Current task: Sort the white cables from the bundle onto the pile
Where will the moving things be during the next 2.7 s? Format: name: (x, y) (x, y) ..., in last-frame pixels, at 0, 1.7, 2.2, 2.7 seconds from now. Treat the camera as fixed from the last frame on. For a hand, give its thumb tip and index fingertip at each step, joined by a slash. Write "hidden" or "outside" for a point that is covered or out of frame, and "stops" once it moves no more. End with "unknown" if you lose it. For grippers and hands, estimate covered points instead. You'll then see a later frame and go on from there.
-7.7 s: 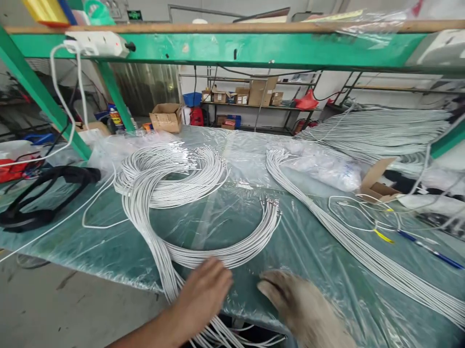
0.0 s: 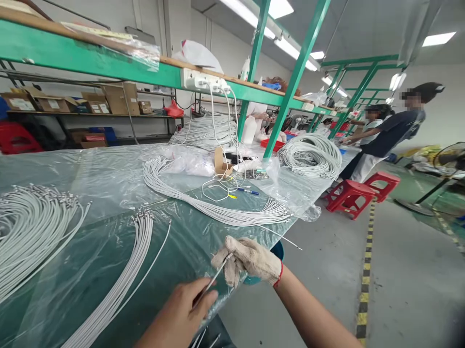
white cable: (149, 271) (149, 271) (150, 277) (136, 271)
left hand: (218, 297)/(212, 312) outside outside outside

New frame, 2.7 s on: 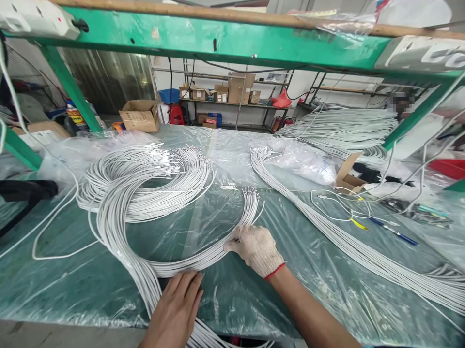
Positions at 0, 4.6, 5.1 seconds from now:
right hand: (224, 243)/(237, 244) (312, 332)/(321, 340) (364, 340)/outside

